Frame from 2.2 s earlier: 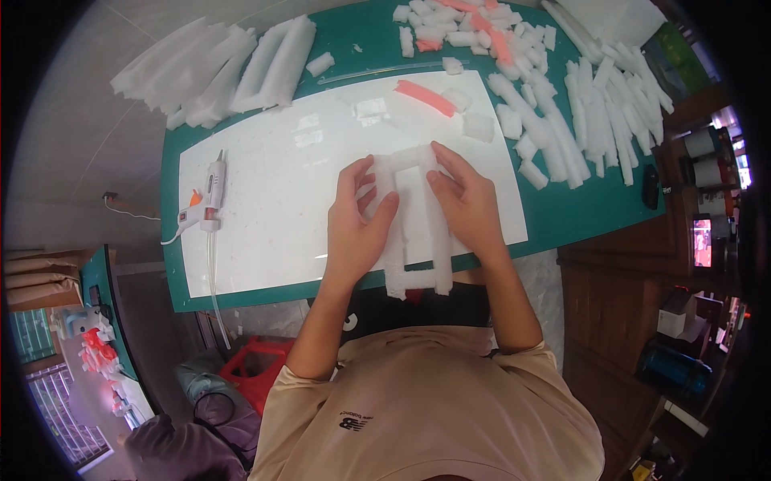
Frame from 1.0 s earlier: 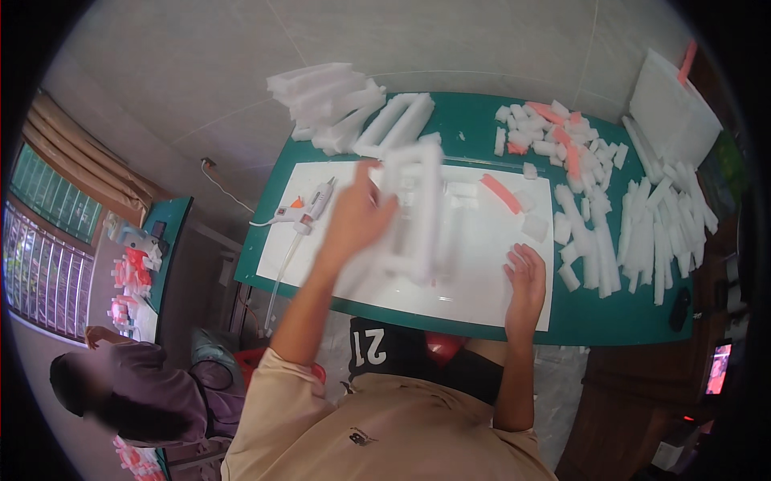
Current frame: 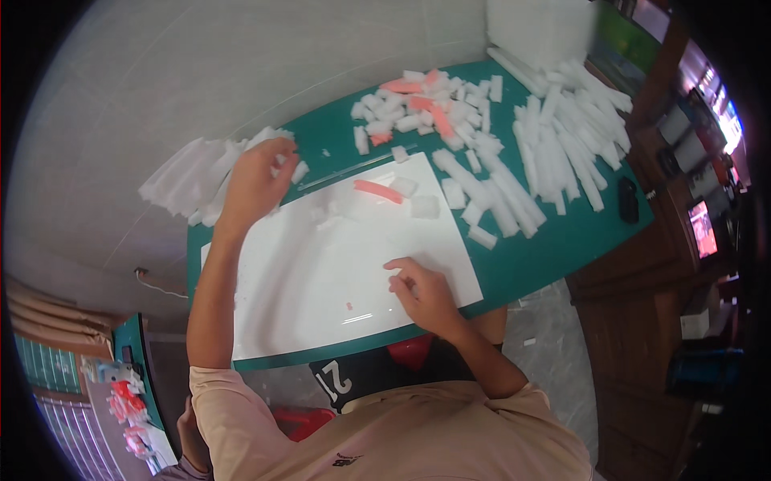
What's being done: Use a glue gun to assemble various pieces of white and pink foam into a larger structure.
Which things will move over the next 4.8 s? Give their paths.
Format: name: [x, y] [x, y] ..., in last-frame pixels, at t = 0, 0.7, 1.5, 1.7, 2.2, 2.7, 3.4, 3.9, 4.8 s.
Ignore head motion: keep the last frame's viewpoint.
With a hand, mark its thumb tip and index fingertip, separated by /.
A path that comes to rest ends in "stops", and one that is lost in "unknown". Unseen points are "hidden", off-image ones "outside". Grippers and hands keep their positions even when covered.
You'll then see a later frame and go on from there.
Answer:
long white foam strip: [461, 177] [419, 122] [465, 161] stops
long white foam strip: [511, 186] [511, 186] [522, 186] [534, 179] [426, 182] [483, 178] [425, 161] [432, 151] [454, 163]
white foam strip: [502, 207] [502, 207] [502, 207] [502, 207] [468, 256] [564, 248] [504, 174] stops
long white foam strip: hidden hidden hidden hidden [556, 167] [556, 167] [534, 138] [522, 145] [466, 163]
left hand: [294, 161]/[293, 149] [413, 146]/[413, 109] [386, 149]/[380, 133] [398, 172]/[397, 154] [440, 197]/[440, 181] [464, 192]/[476, 186] [415, 190]/[415, 168] [428, 168]/[432, 150] [450, 180]/[454, 160]
right hand: [394, 282]/[390, 270] [397, 279]/[388, 271] [534, 218]/[542, 203] [539, 221]/[549, 207] [475, 264]/[477, 238] [575, 250]/[565, 231] [535, 175]/[544, 159] [537, 177]/[536, 165] [480, 206]/[477, 185]

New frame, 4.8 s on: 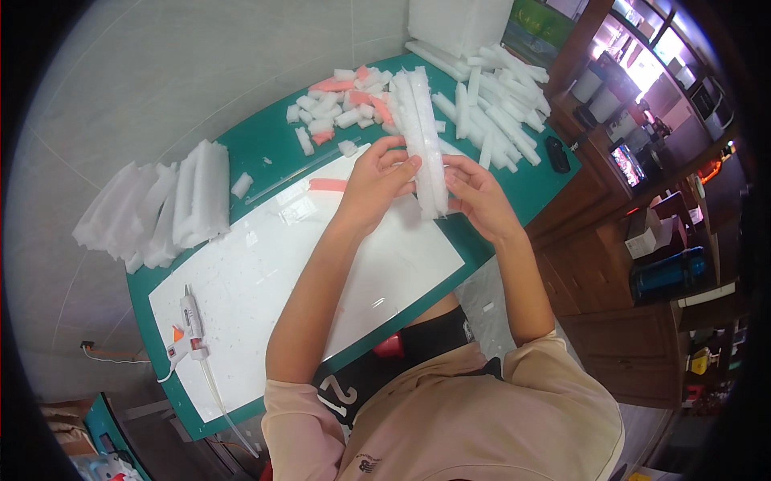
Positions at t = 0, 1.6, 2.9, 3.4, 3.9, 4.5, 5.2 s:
long white foam strip: [422, 142] [422, 142] [422, 133] [440, 142] [461, 153] stops
long white foam strip: [413, 144] [345, 271] [336, 278] stops
long white foam strip: [430, 141] [347, 262] [333, 272] stops
pink foam strip: [382, 111] [382, 111] [382, 111] [393, 113] [411, 121] stops
left hand: [418, 158]/[412, 142] [328, 301]/[326, 263] [302, 346]/[292, 335] [294, 344]/[287, 335] [288, 341]/[282, 335] [292, 340]/[284, 332] [302, 340]/[293, 330]
right hand: [446, 179]/[435, 162] [541, 239]/[531, 233] [417, 123]/[409, 105] [407, 126]/[397, 111] [441, 135]/[438, 121] [449, 155]/[443, 137] [439, 142]/[426, 120]

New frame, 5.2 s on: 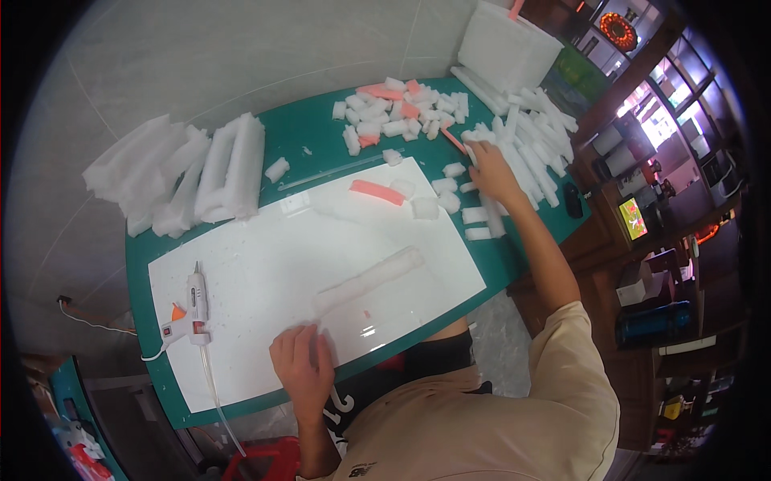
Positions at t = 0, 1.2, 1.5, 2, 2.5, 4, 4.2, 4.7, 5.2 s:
small yellowish-white foam block: hidden hidden hidden [435, 132] [469, 123] [402, 332] [361, 341] [324, 365] [411, 264]
small white foam block: hidden hidden hidden hidden hidden [462, 132] [462, 132] [447, 126] [463, 260]
left hand: [318, 340]/[311, 329] [314, 340]/[310, 332] [313, 339]/[308, 330] [323, 341]/[318, 330] [328, 344]/[323, 333] [395, 343]/[382, 318] [363, 347]/[355, 334] [324, 369]/[320, 359] [414, 279]/[395, 251]
right hand: [474, 170]/[466, 146] [487, 132]/[483, 121] [478, 145]/[477, 134] [441, 137]/[434, 124] [473, 116]/[471, 118] [426, 337]/[411, 317] [439, 198]/[432, 182] [439, 134]/[441, 118] [446, 269]/[426, 232]

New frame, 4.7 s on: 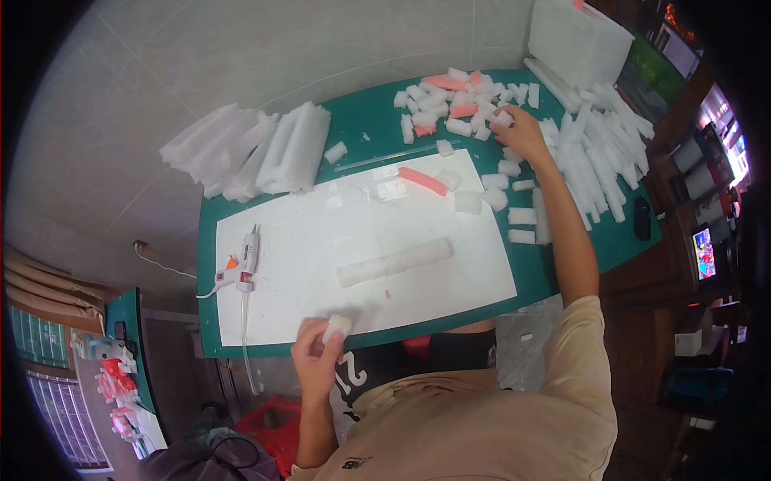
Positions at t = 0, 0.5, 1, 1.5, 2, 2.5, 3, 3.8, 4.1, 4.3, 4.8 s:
small yellowish-white foam block: [336, 329] [427, 251] [427, 273] [403, 276] [326, 310] [344, 318] [340, 310] [420, 276] [428, 274] [432, 273] [440, 285]
small white foam block: [501, 118] [448, 252] [433, 277] [445, 265] hidden hidden hidden hidden hidden hidden hidden
small white foam block: [495, 182] [495, 182] [495, 182] [495, 182] [495, 182] [495, 182] [493, 163] [439, 278] [443, 281] [447, 282] [454, 288]
left hand: [335, 333]/[335, 324] [425, 266]/[413, 237] [422, 296]/[418, 253] [398, 300]/[393, 269] [331, 322]/[314, 299] [345, 327]/[334, 314] [344, 322]/[325, 306] [434, 308]/[410, 272] [438, 307]/[417, 268] [438, 305]/[418, 269] [431, 312]/[428, 276]
right hand: [497, 126]/[501, 109] [459, 263]/[442, 222] [452, 286]/[434, 249] [453, 276]/[443, 243] [527, 171]/[522, 129] [502, 169]/[492, 158] [504, 175]/[502, 160] [443, 287]/[439, 251] [449, 289]/[448, 256] [450, 293]/[452, 259] [452, 307]/[458, 267]

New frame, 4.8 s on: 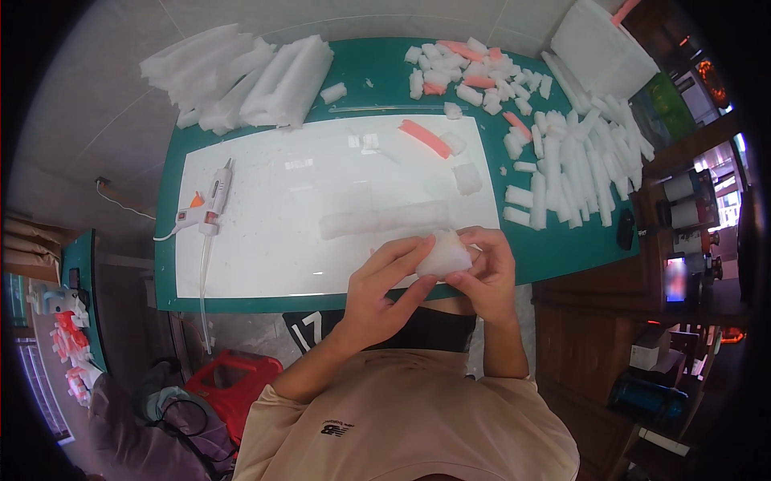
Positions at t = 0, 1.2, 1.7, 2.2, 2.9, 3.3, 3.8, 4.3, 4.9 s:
hot glue gun: [217, 196] [217, 196] [217, 196] [217, 196] [220, 197] [227, 168] [285, 155] [316, 208] [323, 214]
small yellowish-white foam block: [440, 251] [381, 257] [375, 257] [437, 272] [506, 251] [465, 222] [396, 185] [373, 187] [368, 188]
small white foam block: [449, 257] [399, 269] [429, 203] [417, 161] stops
left hand: [425, 280]/[430, 240] [387, 291]/[366, 258] [373, 283]/[359, 267] [367, 301]/[369, 296] [193, 225]/[193, 196] [213, 199]/[216, 181] [266, 188]/[278, 176] [285, 220]/[281, 209] [290, 226]/[282, 205]
right hand: [447, 278]/[462, 236] [413, 299]/[414, 237] [424, 231]/[425, 185] [425, 285]/[424, 260] [503, 263]/[500, 239] [465, 235]/[467, 214] [401, 203]/[409, 178] [373, 204]/[387, 186] [365, 204]/[378, 187]

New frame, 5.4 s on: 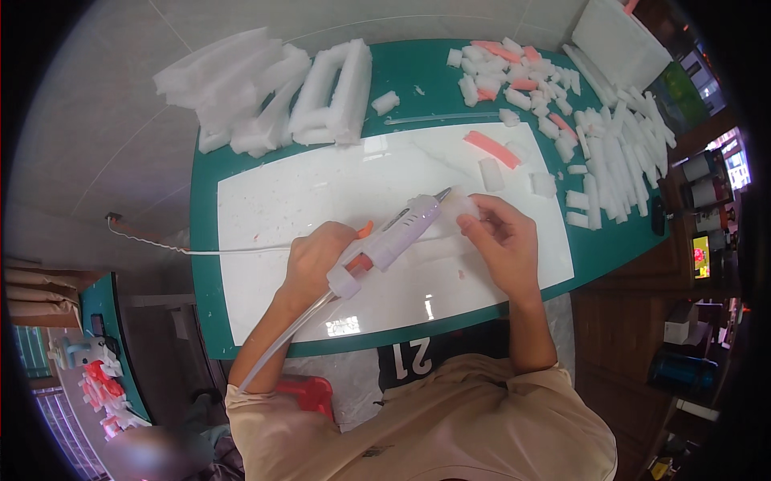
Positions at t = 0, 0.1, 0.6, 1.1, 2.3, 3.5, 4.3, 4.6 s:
hot glue gun: [388, 240] [387, 240] [389, 243] [393, 244] [394, 248] [372, 224] [373, 207] [376, 219]
left hand: [359, 259]/[355, 244] [361, 255]/[353, 240] [367, 256]/[354, 237] [366, 263]/[353, 236] [365, 267]/[355, 242] [366, 261]/[371, 240] [351, 246]/[370, 244] [351, 255]/[370, 252]
right hand: [461, 223]/[466, 203] [464, 222]/[469, 201] [461, 223]/[467, 202] [457, 224]/[467, 204] [460, 228]/[467, 208] [456, 226]/[450, 204] [449, 229]/[453, 205] [461, 231]/[463, 200]

